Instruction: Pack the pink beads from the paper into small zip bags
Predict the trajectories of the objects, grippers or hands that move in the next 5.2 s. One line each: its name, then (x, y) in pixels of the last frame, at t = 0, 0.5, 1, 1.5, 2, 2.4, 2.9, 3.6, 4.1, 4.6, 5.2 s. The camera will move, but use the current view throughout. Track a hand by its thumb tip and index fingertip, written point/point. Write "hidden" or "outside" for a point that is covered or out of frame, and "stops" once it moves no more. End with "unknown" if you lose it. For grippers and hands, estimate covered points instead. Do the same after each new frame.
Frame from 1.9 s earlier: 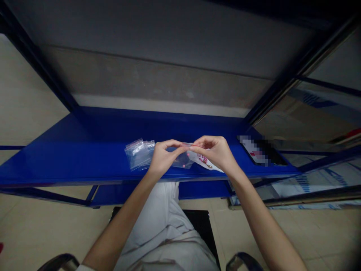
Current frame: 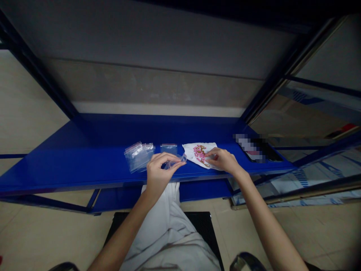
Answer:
small clear zip bag with pink beads: (175, 162) (174, 162) (180, 163) (181, 148) (177, 156) (180, 154) (180, 163) (181, 165) (181, 163) (174, 158) (172, 158)
left hand: (184, 162)/(181, 162) (183, 162)/(180, 163) (185, 160)/(186, 161) (187, 149)/(187, 145) (185, 149)/(185, 152) (183, 148)/(185, 150) (190, 169)/(186, 152) (191, 172)/(194, 161) (193, 167)/(195, 163) (184, 158)/(182, 157) (182, 158)/(180, 157)
right hand: (207, 159)/(205, 157) (207, 156)/(206, 157) (188, 161)/(186, 159) (189, 150)/(185, 149) (192, 151)/(187, 153) (183, 164)/(180, 160) (183, 164)/(181, 165) (187, 167)/(181, 168) (190, 164)/(183, 168) (206, 151)/(202, 147) (207, 157)/(207, 155)

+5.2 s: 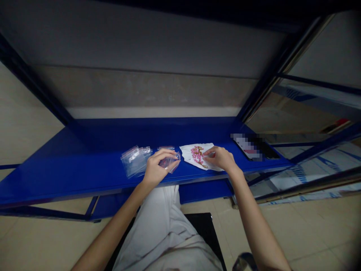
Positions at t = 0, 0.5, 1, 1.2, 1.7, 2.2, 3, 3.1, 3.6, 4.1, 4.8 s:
small clear zip bag with pink beads: (169, 161) (170, 160) (186, 181) (211, 214) (210, 211) (181, 174) (180, 174) (179, 174) (170, 164) (172, 163) (177, 166)
left hand: (179, 161)/(177, 160) (180, 161)/(178, 159) (195, 188)/(194, 185) (220, 222)/(220, 213) (217, 214)/(216, 208) (187, 170)/(187, 169) (185, 162)/(194, 174) (186, 164)/(195, 174) (177, 158)/(178, 159) (180, 159)/(177, 160) (185, 163)/(182, 165)
right hand: (205, 158)/(205, 156) (204, 157)/(205, 157) (203, 147)/(204, 148) (198, 139)/(199, 141) (196, 140)/(196, 140) (190, 170)/(188, 169) (184, 172)/(184, 174) (184, 173)/(183, 176) (209, 155)/(206, 153) (204, 155)/(203, 154) (190, 164)/(188, 162)

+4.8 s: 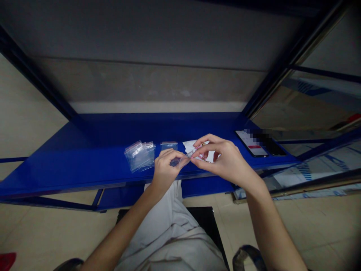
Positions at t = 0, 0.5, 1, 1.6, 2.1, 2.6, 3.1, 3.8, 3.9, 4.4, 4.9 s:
small clear zip bag with pink beads: (180, 161) (181, 162) (176, 160) (176, 159) (176, 162) (179, 160) (176, 159) (180, 157) (184, 156) (190, 160) (179, 154)
left hand: (189, 158)/(186, 160) (184, 157)/(185, 156) (182, 156)/(185, 151) (182, 150)/(180, 151) (181, 153)/(177, 158) (181, 151)/(179, 151) (185, 157)/(181, 157) (189, 155)/(187, 154) (192, 154)/(190, 155) (192, 157)/(193, 154) (185, 143)/(186, 147)
right hand: (194, 160)/(192, 158) (186, 156)/(186, 157) (184, 155)/(181, 156) (208, 144)/(206, 142) (210, 159)/(206, 157) (207, 158)/(206, 157) (207, 158)/(208, 157) (212, 152)/(213, 153) (211, 150)/(211, 151) (195, 157)/(193, 158) (204, 145)/(199, 140)

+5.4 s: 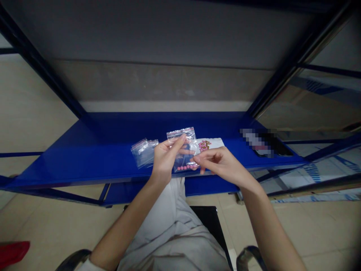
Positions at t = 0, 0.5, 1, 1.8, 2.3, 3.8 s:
small clear zip bag with pink beads: (184, 150) (185, 147) (182, 153) (191, 161) (191, 146) (194, 149)
left hand: (187, 135)/(188, 138) (189, 150)/(190, 151) (187, 150)/(190, 149) (201, 163)/(196, 166) (181, 143)/(186, 142) (179, 147)/(190, 143)
right hand: (194, 159)/(193, 168) (200, 153)/(197, 156) (199, 160)/(196, 160) (198, 162)/(195, 158) (204, 139)/(196, 141) (206, 145)/(202, 144)

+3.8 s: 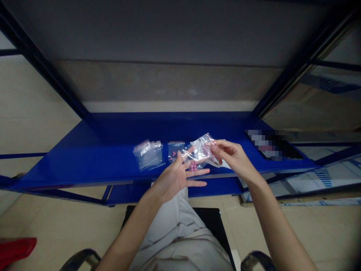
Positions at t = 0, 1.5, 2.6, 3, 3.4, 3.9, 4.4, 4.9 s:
small clear zip bag with pink beads: (199, 152) (190, 155) (182, 149) (187, 147) (198, 150) (197, 154) (196, 155) (196, 158)
left hand: (183, 151)/(194, 146) (184, 141)/(188, 144) (168, 142)/(179, 139) (171, 147)/(184, 138) (185, 156)/(200, 151) (205, 170)/(214, 172) (210, 171)/(212, 170) (200, 165)/(201, 157)
right hand: (211, 149)/(206, 147) (191, 161)/(186, 159) (213, 152)/(214, 151) (213, 150)/(213, 149) (202, 151)/(199, 153) (201, 151)/(199, 153) (200, 153)/(198, 154) (199, 156)/(198, 159)

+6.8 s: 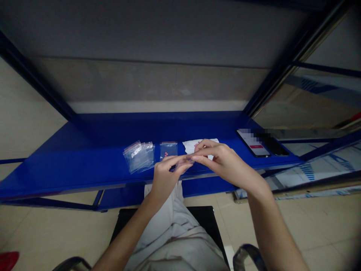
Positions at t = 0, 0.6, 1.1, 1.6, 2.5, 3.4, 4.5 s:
small clear zip bag with pink beads: (182, 162) (182, 150) (184, 148) (183, 143) (180, 149) (184, 159) (181, 160)
small gold bead: hidden hidden hidden (182, 160) (185, 165) (187, 171) hidden
left hand: (189, 163)/(190, 157) (191, 145)/(190, 144) (183, 135)/(192, 140) (178, 135)/(183, 133) (183, 145)/(188, 145) (185, 146)/(185, 146) (180, 152)/(178, 156)
right hand: (195, 157)/(192, 162) (195, 149)/(190, 141) (191, 148)/(188, 147) (192, 137)/(189, 129) (188, 138)/(186, 138) (190, 149)/(187, 146) (182, 153)/(183, 153)

